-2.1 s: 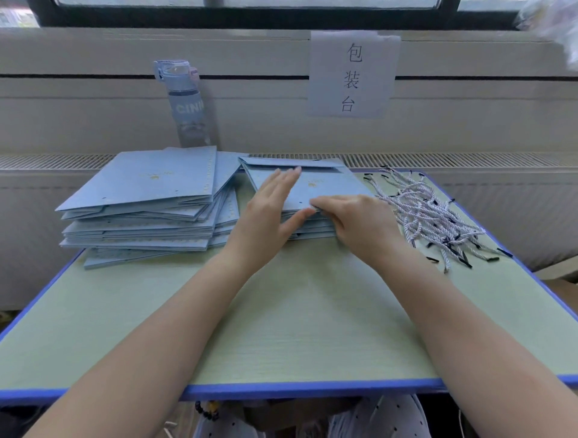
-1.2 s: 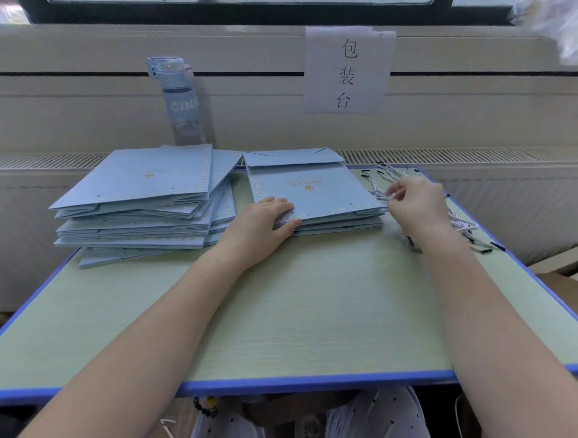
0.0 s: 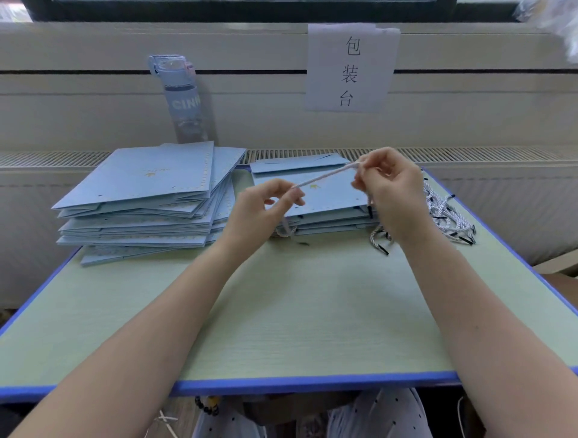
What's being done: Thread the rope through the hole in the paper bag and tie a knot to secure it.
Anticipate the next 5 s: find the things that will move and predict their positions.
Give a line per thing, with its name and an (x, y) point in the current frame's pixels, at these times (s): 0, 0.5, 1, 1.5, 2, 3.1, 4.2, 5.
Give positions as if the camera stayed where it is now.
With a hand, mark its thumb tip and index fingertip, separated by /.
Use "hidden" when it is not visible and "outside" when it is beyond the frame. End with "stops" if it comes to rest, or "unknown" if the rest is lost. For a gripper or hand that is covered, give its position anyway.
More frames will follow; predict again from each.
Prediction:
white rope with black tips: (332, 172) (349, 171) (299, 207) (301, 207) (312, 195) (370, 203) (374, 199) (349, 170)
stack of blue paper bags: (325, 221) (325, 221) (325, 221) (325, 221) (325, 221) (313, 237) (315, 227) (315, 227)
left hand: (298, 189)/(305, 198) (279, 181)/(294, 167) (305, 212)/(299, 159) (308, 212)/(301, 151) (306, 205)/(301, 160) (294, 226)/(297, 219) (294, 204)/(271, 229) (290, 190)/(271, 221)
right hand: (360, 171)/(360, 170) (411, 167)/(405, 160) (298, 213)/(289, 202) (304, 209)/(294, 196) (316, 195)/(311, 195) (311, 208)/(302, 212) (319, 210)/(303, 209) (311, 199)/(311, 192)

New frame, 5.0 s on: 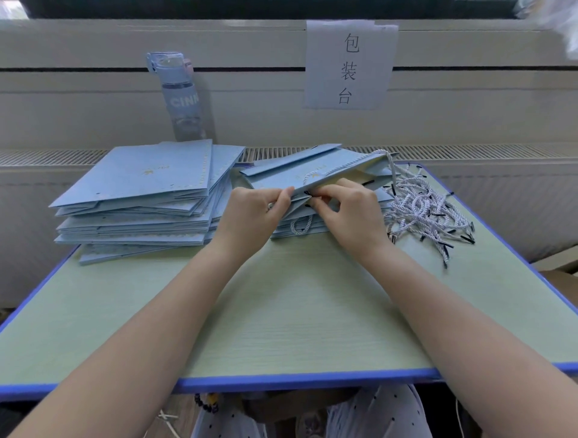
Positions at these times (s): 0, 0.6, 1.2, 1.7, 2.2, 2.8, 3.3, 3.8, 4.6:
light blue paper bag: (312, 169) (306, 172) (307, 178) (308, 180) (305, 176) (299, 178) (299, 178) (297, 180) (294, 183)
white rope with black tips: (348, 167) (365, 177) (318, 196) (328, 208) (332, 185) (314, 195) (303, 185) (317, 193) (314, 205)
left hand: (288, 187)/(270, 219) (283, 188)/(262, 219) (285, 199)/(281, 210) (289, 202)/(289, 206) (275, 186)/(273, 200) (294, 188)/(293, 177) (266, 177)/(275, 174) (287, 205)/(301, 199) (307, 215)/(304, 219)
right hand: (309, 197)/(310, 190) (316, 201)/(317, 205) (332, 197)/(317, 179) (326, 202)/(319, 204) (348, 177)/(346, 176) (324, 193)/(316, 182) (334, 190)/(326, 183) (336, 192)/(328, 187) (328, 204)/(331, 207)

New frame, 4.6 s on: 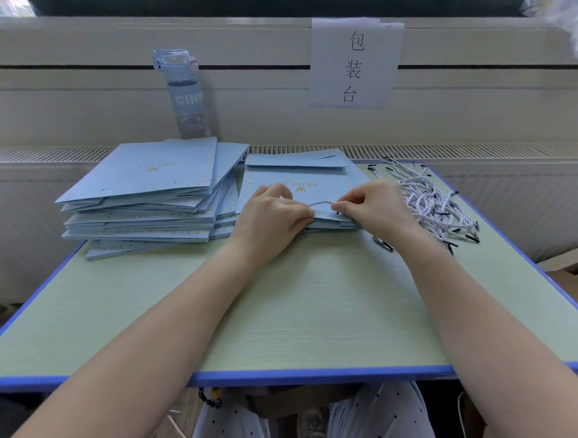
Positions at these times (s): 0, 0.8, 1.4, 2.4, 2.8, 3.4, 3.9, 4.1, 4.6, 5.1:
light blue paper bag: (299, 181) (296, 171) (286, 168) (296, 175) (297, 177) (301, 165) (303, 143) (311, 139) (346, 117) (307, 153)
white rope with black tips: (319, 203) (314, 204) (310, 192) (339, 171) (345, 173) (321, 161) (309, 130) (315, 122) (352, 105) (321, 180)
left hand: (312, 213)/(309, 217) (294, 184)/(295, 181) (302, 196)/(305, 192) (287, 184)/(295, 181) (312, 217)/(303, 192) (291, 184)/(291, 184) (284, 171)/(282, 166) (310, 191)/(316, 185) (315, 197)/(313, 179) (298, 185)/(279, 138)
right hand: (333, 202)/(335, 205) (327, 189)/(324, 200) (330, 180)/(325, 185) (352, 175)/(341, 161) (360, 174)/(352, 160) (383, 174)/(384, 158) (318, 177)/(331, 150) (307, 181)/(309, 172) (384, 148)/(380, 151) (361, 173)/(344, 146)

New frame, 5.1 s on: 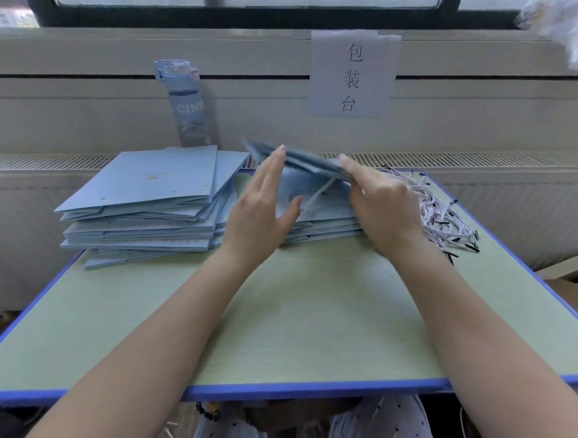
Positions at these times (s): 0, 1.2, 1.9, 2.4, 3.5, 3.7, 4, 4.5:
light blue paper bag: (307, 163) (312, 176) (309, 169) (317, 187) (318, 171) (317, 172) (314, 175) (315, 186)
white rope with black tips: (321, 190) (309, 236) (307, 193) hidden (295, 190) (294, 193) (295, 208) hidden
left hand: (298, 195)/(278, 148) (309, 212)/(282, 155) (254, 186)/(241, 180) (300, 231)/(300, 213) (260, 184)/(244, 179) (267, 180)/(270, 184) (246, 166)/(264, 175) (286, 203)/(278, 172)
right hand: (360, 183)/(343, 156) (344, 181)/(334, 172) (359, 175)/(349, 165) (331, 220)/(322, 209) (364, 173)/(355, 167) (358, 174)/(349, 169) (352, 178)/(344, 174) (334, 216)/(325, 215)

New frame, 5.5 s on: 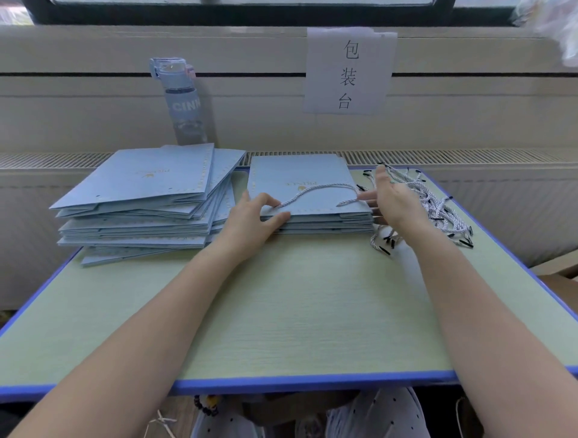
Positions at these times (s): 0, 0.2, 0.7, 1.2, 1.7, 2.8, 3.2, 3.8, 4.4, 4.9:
light blue paper bag: (146, 173) (146, 173) (146, 174) (151, 178) (286, 185) (302, 181) (305, 177) stops
white rope with black tips: hidden hidden hidden hidden hidden hidden hidden (387, 215) (370, 178) (328, 185)
stack of blue paper bags: (318, 223) (319, 222) (302, 222) stops
left hand: (290, 210)/(280, 202) (288, 210)/(280, 200) (199, 180)/(165, 160) (214, 173)/(193, 188) (331, 221)/(324, 202) (296, 207)/(287, 206) (286, 201)/(285, 194) (271, 196)/(273, 190) (284, 204)/(281, 201) (301, 206)/(293, 171)
right hand: (378, 164)/(354, 199) (380, 166)/(372, 208) (326, 192)/(319, 186) (314, 210)/(306, 206) (329, 208)/(315, 189) (315, 204)/(311, 202) (333, 192)/(328, 193) (390, 223)/(376, 212) (383, 174)/(377, 174) (333, 187)/(336, 181)

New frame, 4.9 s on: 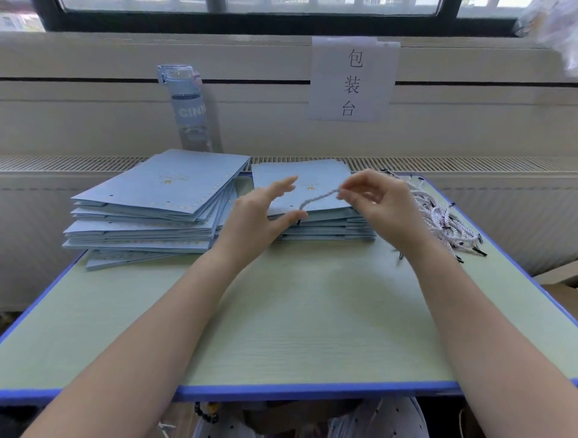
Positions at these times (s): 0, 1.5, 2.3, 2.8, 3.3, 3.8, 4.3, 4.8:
light blue paper bag: (305, 184) (305, 184) (319, 188) (318, 190) (320, 190) (320, 191) (320, 188) (316, 179)
white rope with black tips: (332, 192) (310, 209) (323, 215) (321, 214) (318, 217) (319, 220) (336, 218) (378, 178)
stack of blue paper bags: (323, 227) (323, 227) (326, 233) (314, 237) stops
left hand: (305, 212)/(297, 177) (309, 206)/(293, 195) (323, 230)/(310, 215) (301, 230)/(299, 227) (295, 221)/(287, 236) (298, 220)/(290, 237) (291, 211)/(278, 234) (281, 199)/(282, 223)
right hand: (337, 194)/(340, 188) (309, 206)/(302, 201) (326, 213)/(318, 216) (323, 210)/(317, 212) (319, 211)/(311, 214) (324, 212)/(309, 220) (325, 218)/(305, 215) (329, 197)/(317, 188)

